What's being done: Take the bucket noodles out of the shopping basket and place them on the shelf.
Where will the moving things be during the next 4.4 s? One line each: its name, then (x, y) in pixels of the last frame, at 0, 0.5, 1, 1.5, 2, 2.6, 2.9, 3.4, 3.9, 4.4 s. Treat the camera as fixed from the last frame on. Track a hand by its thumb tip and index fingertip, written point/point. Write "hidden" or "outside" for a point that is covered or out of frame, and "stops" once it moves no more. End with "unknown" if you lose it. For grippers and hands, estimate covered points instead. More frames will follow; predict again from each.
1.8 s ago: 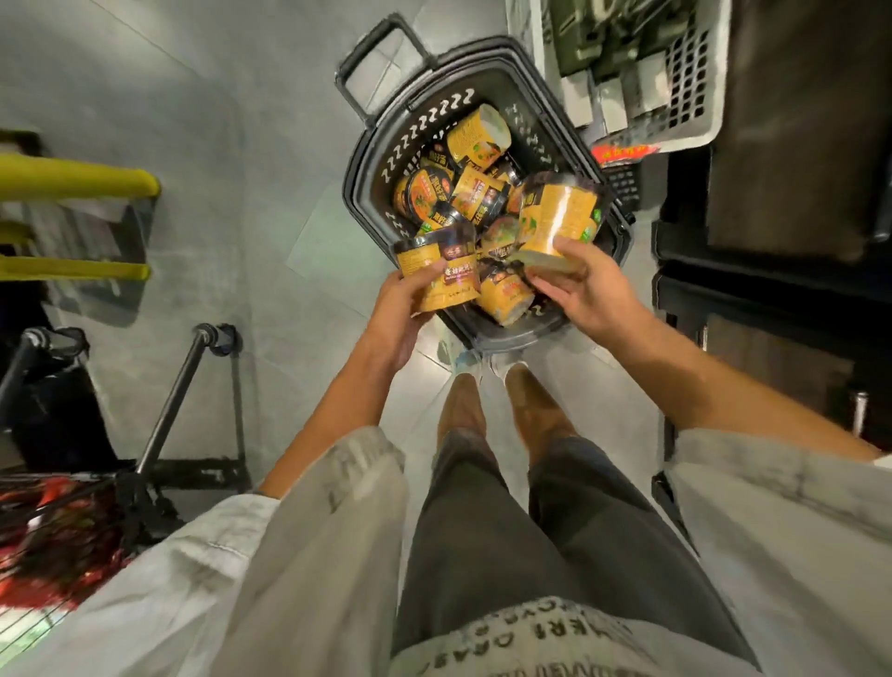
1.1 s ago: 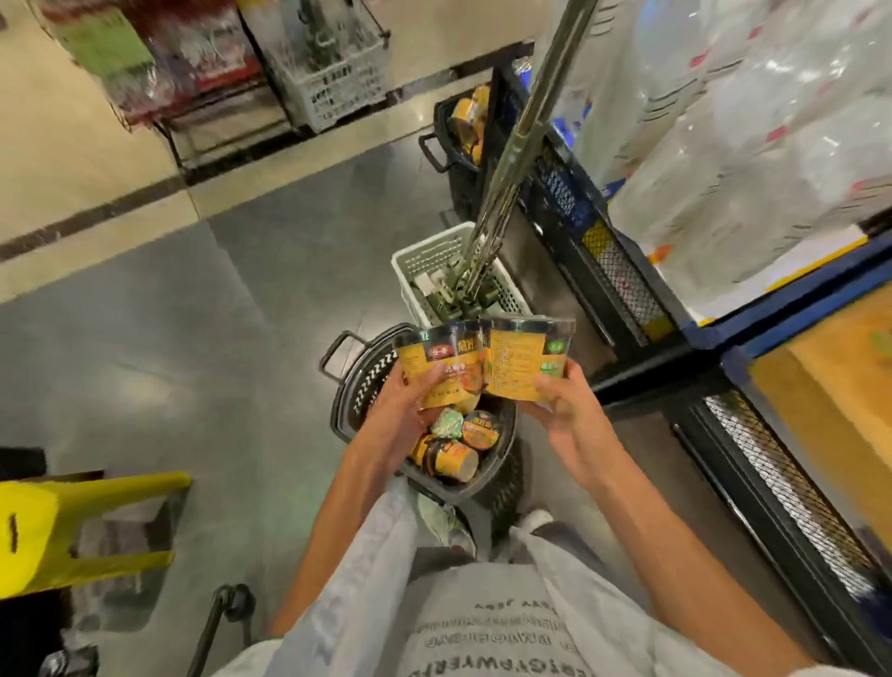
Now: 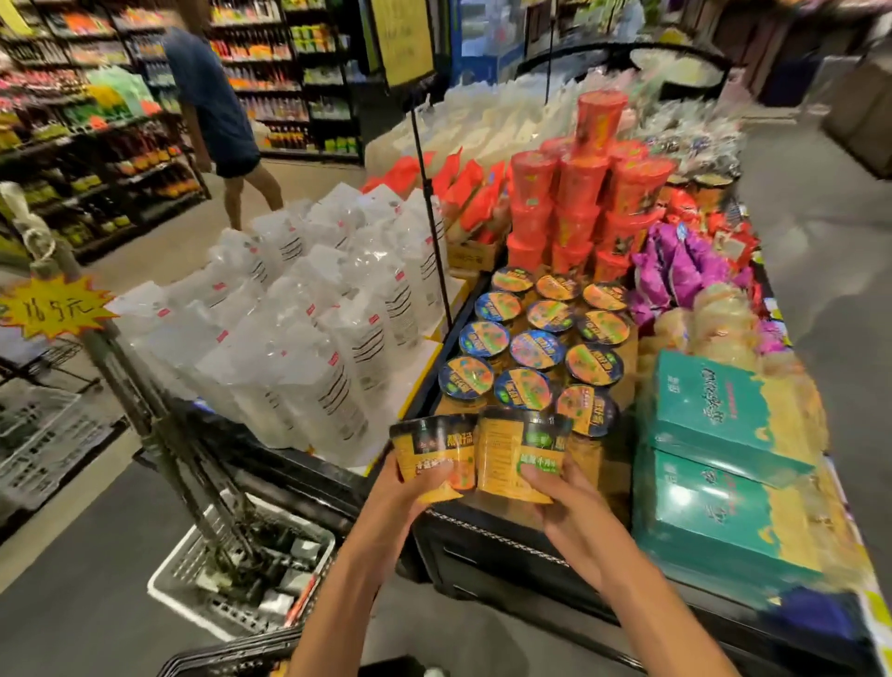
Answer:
yellow noodle cup with black rim: (435, 455) (463, 354) (481, 274) (509, 250) (514, 257) stops
yellow noodle cup with black rim: (521, 454) (526, 346) (540, 291) (564, 277) (551, 277) (554, 266) (555, 243) (555, 252) stops
left hand: (455, 468)/(447, 439) (470, 361)/(464, 349) (486, 287)/(478, 276) (520, 262)/(498, 246) (519, 278)/(500, 256) (496, 308)/(476, 304) (495, 309)/(485, 309) (495, 309)/(485, 310) (495, 309)/(482, 309) (468, 315)/(460, 305)
right hand: (516, 478)/(526, 438) (526, 373)/(539, 360) (543, 321)/(563, 320) (568, 315)/(579, 311) (550, 313)/(563, 325) (546, 282)/(586, 302) (541, 264)/(579, 257) (541, 279)/(581, 265) (547, 281)/(577, 270) (532, 325)/(554, 313)

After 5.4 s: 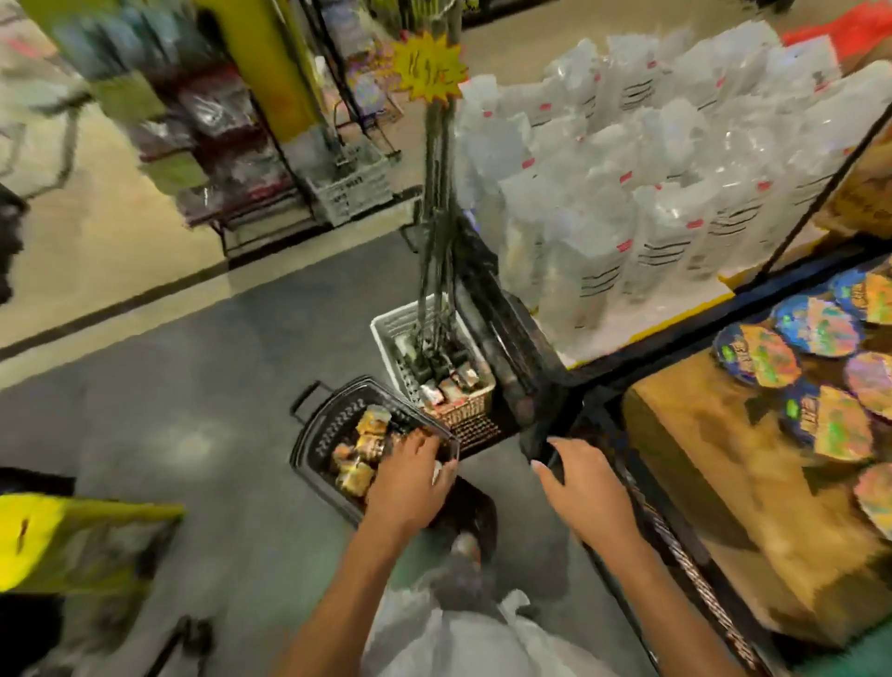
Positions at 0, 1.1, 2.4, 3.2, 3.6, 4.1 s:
yellow noodle cup with black rim: hidden (323, 456) (355, 464) (325, 393) (327, 352) (432, 351)
yellow noodle cup with black rim: hidden (372, 428) (400, 437) (374, 376) (385, 345) (497, 364)
left hand: (453, 459)/(439, 440) (338, 480)/(328, 485) (366, 463)/(343, 470) (326, 374)/(316, 385) (312, 349)/(316, 338) (414, 348)/(427, 348)
right hand: (534, 458)/(550, 434) (388, 446)/(409, 433) (392, 450)/(416, 432) (373, 375)/(377, 374) (374, 339)/(393, 340) (483, 364)/(517, 362)

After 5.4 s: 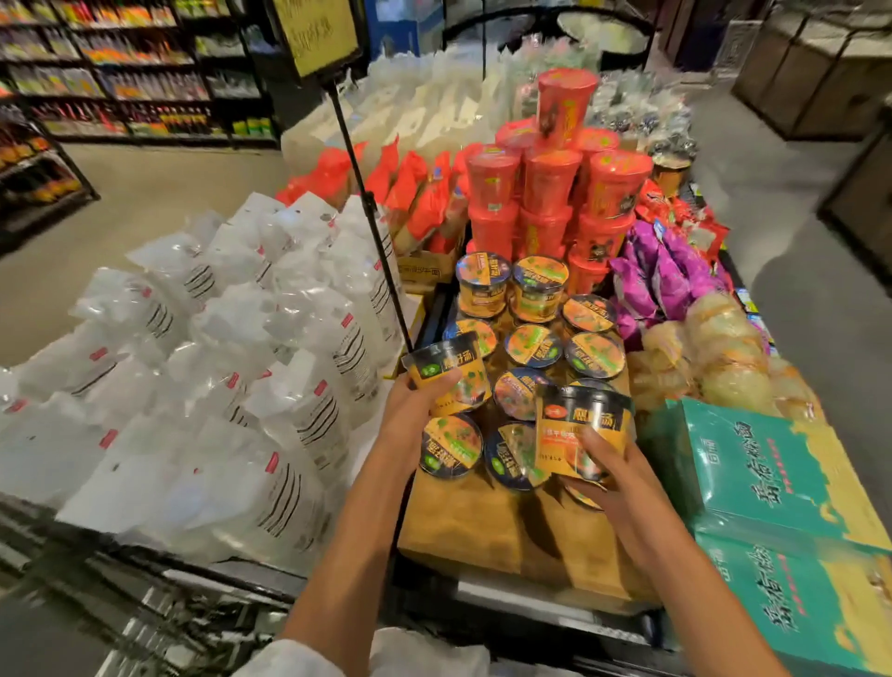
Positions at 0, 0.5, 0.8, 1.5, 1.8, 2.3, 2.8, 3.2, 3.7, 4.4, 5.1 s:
yellow noodle cup with black rim: (449, 374) (460, 322) (464, 313) (469, 319) stops
yellow noodle cup with black rim: (581, 431) (591, 397) (592, 388) (593, 373) (603, 328) (606, 285) (600, 290) stops
left hand: (462, 374)/(446, 369) (477, 332)/(446, 310) (480, 334)/(447, 303) (479, 347)/(446, 308) (464, 367)/(430, 353) (466, 376)/(443, 369) (466, 376)/(438, 367) (465, 376)/(439, 366) (462, 378)/(438, 361) (351, 595)/(322, 575) outside
right hand: (579, 435)/(586, 410) (582, 392)/(600, 378) (586, 382)/(602, 375) (583, 367)/(609, 364) (592, 314)/(615, 327) (575, 290)/(629, 285) (572, 304)/(623, 290) (580, 316)/(625, 297) (569, 377)/(583, 358) (451, 548)/(451, 508) outside

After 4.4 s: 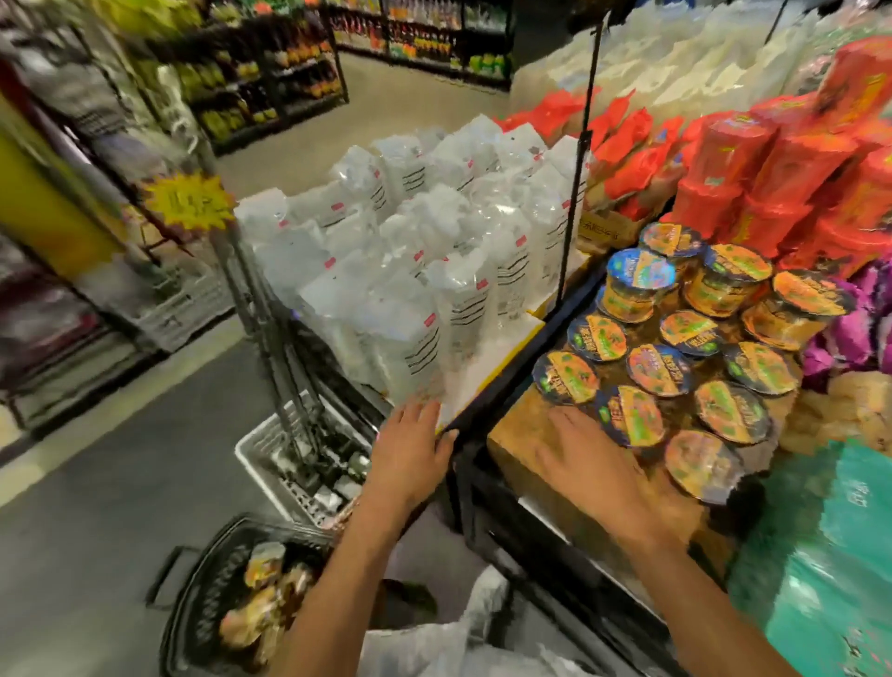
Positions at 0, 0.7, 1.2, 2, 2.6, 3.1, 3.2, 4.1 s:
yellow noodle cup with black rim: hidden (251, 608) (251, 608) (260, 602) (253, 607) (181, 579) (172, 563) (345, 461)
yellow noodle cup with black rim: hidden hidden (220, 662) (308, 652) (297, 629) (226, 548) (223, 535) (406, 506)
left hand: (452, 430)/(435, 411) (217, 657)/(196, 646) (193, 671)/(184, 672) (262, 631)/(246, 600) (263, 608)/(235, 621) (194, 573)/(199, 584) (183, 563)/(193, 566) (341, 481)/(356, 443)
right hand: (538, 442)/(549, 418) (321, 593)/(330, 557) (272, 612)/(288, 589) (300, 662)/(332, 620) (289, 640)/(319, 613) (214, 557)/(267, 535) (230, 537)/(262, 525) (425, 513)/(449, 482)

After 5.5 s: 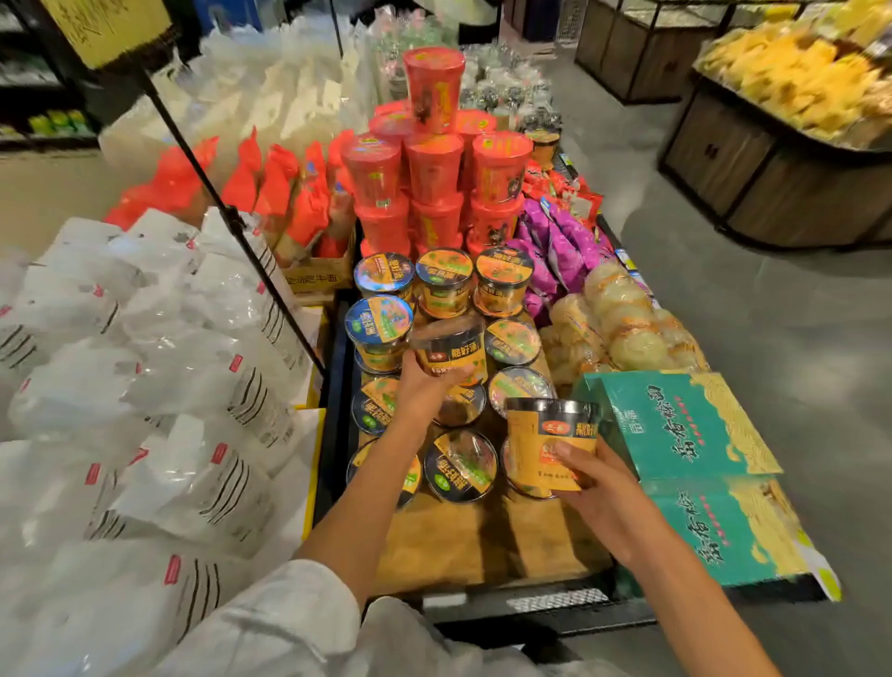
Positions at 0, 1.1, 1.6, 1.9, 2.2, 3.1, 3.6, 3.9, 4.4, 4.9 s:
yellow noodle cup with black rim: (450, 352) (452, 323) (454, 323) (454, 323) (454, 323) (454, 323) (454, 323) (454, 323) (454, 323) hidden
yellow noodle cup with black rim: (551, 445) (561, 423) (540, 397) (536, 359) (526, 336) (519, 321) (517, 320) (520, 322) (520, 322) hidden
left hand: (471, 362)/(429, 344) (473, 348)/(430, 322) (450, 377)/(427, 362) (386, 409)/(339, 401) (387, 415)/(350, 417) (388, 413)/(356, 415) (386, 414)/(352, 416) (382, 429)/(346, 411) (348, 604)/(315, 606) outside
right hand: (554, 453)/(549, 428) (560, 426)/(555, 411) (537, 401)/(545, 391) (524, 358)/(542, 355) (507, 338)/(539, 333) (495, 343)/(538, 317) (509, 355)/(534, 332) (492, 404)/(508, 377) (434, 540)/(425, 489) outside

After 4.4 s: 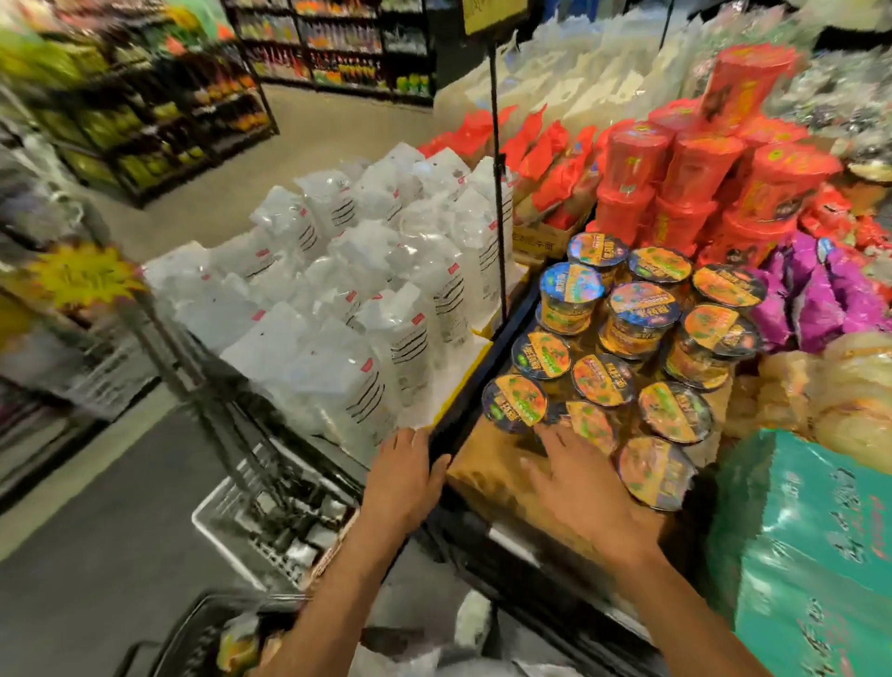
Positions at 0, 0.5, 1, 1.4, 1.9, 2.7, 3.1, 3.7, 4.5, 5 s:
yellow noodle cup with black rim: hidden hidden hidden outside outside outside outside outside outside (82, 622)
yellow noodle cup with black rim: hidden hidden (259, 658) (259, 658) (259, 658) (264, 653) (250, 651) (224, 673) (124, 651) (174, 580)
left hand: (446, 455)/(425, 445) (295, 651)/(271, 643) outside outside outside outside outside outside outside (45, 650)/(93, 617)
right hand: (526, 455)/(537, 421) (372, 621)/(379, 571) outside/(234, 655) outside outside/(259, 651) (257, 650)/(286, 631) (249, 644)/(272, 628) (233, 658)/(246, 649) (117, 655)/(154, 620) (173, 584)/(206, 550)

